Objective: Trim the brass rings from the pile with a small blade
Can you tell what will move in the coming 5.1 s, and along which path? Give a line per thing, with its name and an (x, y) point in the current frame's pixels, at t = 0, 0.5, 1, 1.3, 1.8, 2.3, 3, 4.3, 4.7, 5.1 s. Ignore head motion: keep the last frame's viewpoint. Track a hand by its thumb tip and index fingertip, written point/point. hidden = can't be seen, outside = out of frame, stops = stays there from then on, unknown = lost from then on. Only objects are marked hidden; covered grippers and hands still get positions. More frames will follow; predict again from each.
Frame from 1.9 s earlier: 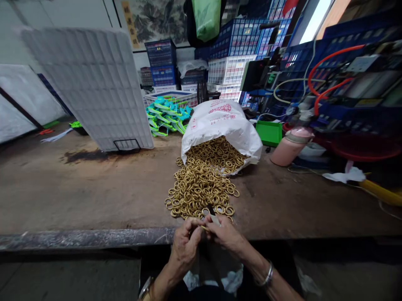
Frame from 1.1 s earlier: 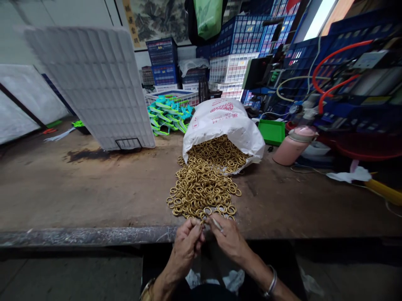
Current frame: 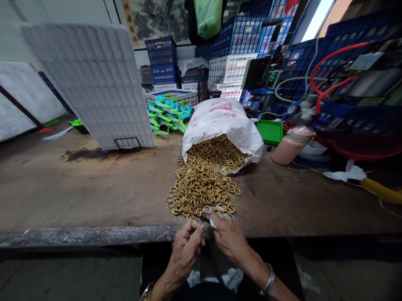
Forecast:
small blade with white handle: (210, 222) (209, 227) (217, 210) (207, 206) (211, 207) (215, 214) (214, 215) (220, 206) (221, 211) (216, 213)
handful of brass rings: hidden hidden (189, 242) (186, 240) (194, 234) hidden hidden (194, 238) hidden hidden
brass ring: hidden hidden hidden hidden hidden hidden hidden (216, 214) (206, 216) (205, 216)
left hand: (201, 226)/(201, 235) (202, 226)/(201, 234) (193, 221)/(196, 231) (188, 222)/(192, 224) (196, 214)/(198, 217) (203, 215)/(203, 223) (199, 215)/(200, 223) (197, 220)/(199, 225) (206, 214)/(205, 212) (204, 214)/(203, 219)
right hand: (219, 229)/(210, 226) (216, 235)/(206, 231) (220, 213)/(217, 213) (213, 209)/(211, 208) (214, 209)/(211, 208) (207, 210)/(208, 217) (209, 215)/(208, 221) (224, 208)/(222, 208) (213, 210)/(215, 217) (207, 211)/(209, 218)

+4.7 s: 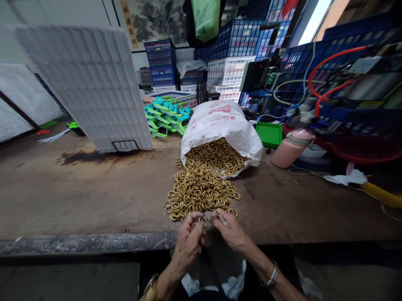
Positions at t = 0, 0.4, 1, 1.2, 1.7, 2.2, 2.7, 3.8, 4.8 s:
small blade with white handle: (220, 217) (215, 219) (217, 222) (207, 230) (225, 214) (235, 208) (210, 216) (203, 221) (203, 217)
handful of brass rings: hidden hidden hidden hidden hidden (194, 247) hidden hidden (185, 240)
brass ring: hidden hidden hidden hidden hidden (230, 224) (204, 219) (196, 218) (195, 222)
left hand: (205, 221)/(203, 219) (203, 221)/(201, 226) (199, 223)/(200, 234) (199, 223)/(199, 231) (199, 231)/(201, 239) (196, 228)/(200, 231) (199, 215)/(201, 217) (194, 214)/(194, 220) (188, 217)/(190, 224)
right hand: (212, 216)/(214, 224) (205, 218)/(207, 225) (207, 219)/(208, 227) (213, 234)/(206, 234) (231, 220)/(225, 217) (237, 211)/(234, 209) (214, 218)/(208, 217) (207, 223)/(202, 225) (194, 217)/(194, 226)

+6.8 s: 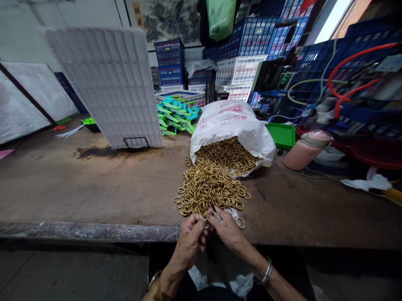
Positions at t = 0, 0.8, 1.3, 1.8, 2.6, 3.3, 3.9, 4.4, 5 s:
small blade with white handle: (217, 215) (218, 214) (253, 219) (242, 219) (229, 221) (225, 230) (236, 216) (233, 208) (228, 214)
brass ring: hidden hidden (240, 223) (236, 221) (217, 225) (214, 224) (220, 237) hidden hidden
brass ring: hidden hidden hidden hidden hidden hidden hidden (230, 220) (217, 219)
left hand: (203, 219)/(204, 224) (209, 226)/(206, 233) (220, 258)/(217, 272) (226, 262)/(227, 266) (217, 228)/(221, 234) (213, 222)/(213, 230) (219, 235)/(220, 246) (207, 226)/(211, 225) (215, 218)/(214, 218)
right hand: (207, 213)/(209, 220) (224, 220)/(218, 219) (250, 220)/(249, 224) (242, 222)/(242, 221) (220, 219)/(222, 226) (223, 230)/(220, 234) (241, 224)/(233, 219) (233, 210)/(234, 210) (229, 216)/(226, 216)

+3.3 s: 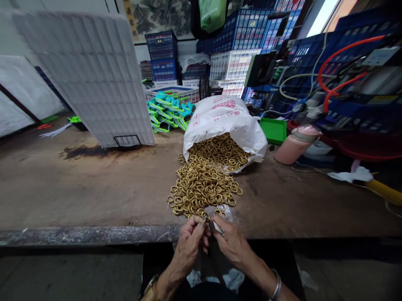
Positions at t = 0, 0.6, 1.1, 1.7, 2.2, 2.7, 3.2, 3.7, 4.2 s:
small blade with white handle: (217, 227) (228, 212) (225, 205) (220, 212) (215, 215) (218, 216) (219, 219) (219, 214) (224, 212)
brass ring: (206, 222) (210, 236) hidden hidden hidden hidden hidden hidden hidden
brass ring: hidden hidden (223, 217) (209, 217) (204, 216) (205, 219) (206, 222) (208, 231) hidden
left hand: (204, 220)/(205, 229) (209, 235)/(211, 245) (198, 225)/(202, 224) (206, 217)/(206, 216) (206, 218)/(209, 226) (203, 216)/(204, 226) (203, 219)/(205, 230) (207, 228)/(205, 240) (195, 221)/(198, 221)
right hand: (215, 228)/(212, 232) (233, 220)/(225, 216) (226, 207)/(226, 207) (221, 213)/(218, 213) (206, 212)/(208, 222) (209, 211)/(211, 220) (212, 216)/(212, 224) (225, 221)/(219, 218) (222, 213)/(221, 213)

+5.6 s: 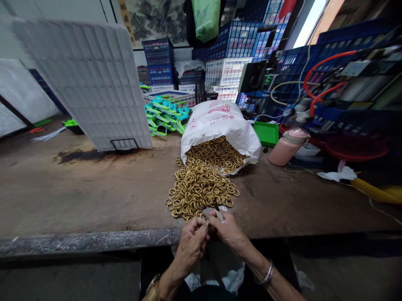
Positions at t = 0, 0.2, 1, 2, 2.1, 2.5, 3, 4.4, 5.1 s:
small blade with white handle: (219, 215) (218, 217) (223, 216) (229, 215) (225, 215) (223, 215) (218, 220) (220, 210) (218, 198)
small bunch of brass rings: hidden hidden hidden (198, 251) (197, 251) (199, 249) hidden hidden (197, 234)
brass ring: hidden hidden hidden (221, 218) (220, 219) (215, 220) (207, 223) (212, 222) hidden
left hand: (207, 223)/(206, 230) (206, 224)/(206, 233) (203, 227)/(202, 234) (201, 227)/(204, 237) (201, 229)/(203, 234) (202, 229)/(203, 237) (205, 224)/(206, 233) (210, 221)/(209, 230) (199, 216)/(201, 222)
right hand: (208, 215)/(211, 223) (208, 216)/(211, 224) (225, 221)/(220, 222) (226, 217)/(226, 216) (223, 218)/(223, 215) (224, 217)/(222, 215) (209, 219)/(210, 225) (226, 215)/(220, 214) (222, 199)/(219, 199)

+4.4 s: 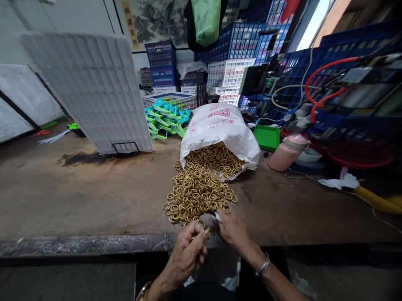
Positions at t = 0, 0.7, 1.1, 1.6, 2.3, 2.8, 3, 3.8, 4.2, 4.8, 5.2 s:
small blade with white handle: (217, 217) (216, 204) (222, 212) (213, 216) (207, 223) (228, 209) (226, 206) (223, 210) (214, 220) (214, 216) (206, 224)
small bunch of brass rings: hidden (192, 241) (197, 234) hidden hidden hidden (193, 241) (193, 240) hidden hidden hidden
brass ring: hidden hidden hidden (203, 219) (199, 220) (206, 227) hidden hidden hidden hidden hidden
left hand: (204, 229)/(204, 239) (195, 223)/(197, 229) (201, 216)/(202, 215) (204, 220)/(204, 228) (199, 217)/(198, 226) (201, 226)/(202, 237) (196, 220)/(200, 229) (198, 220)/(198, 229) (197, 217)/(198, 227) (200, 219)/(203, 229) (199, 217)/(198, 227)
right hand: (223, 222)/(217, 221) (220, 205)/(217, 205) (213, 208)/(214, 214) (204, 214)/(208, 222) (213, 230)/(205, 228) (229, 212)/(224, 212) (226, 207)/(223, 207) (224, 212)/(220, 211) (206, 218)/(205, 221) (204, 214)/(206, 220) (213, 229)/(206, 228)

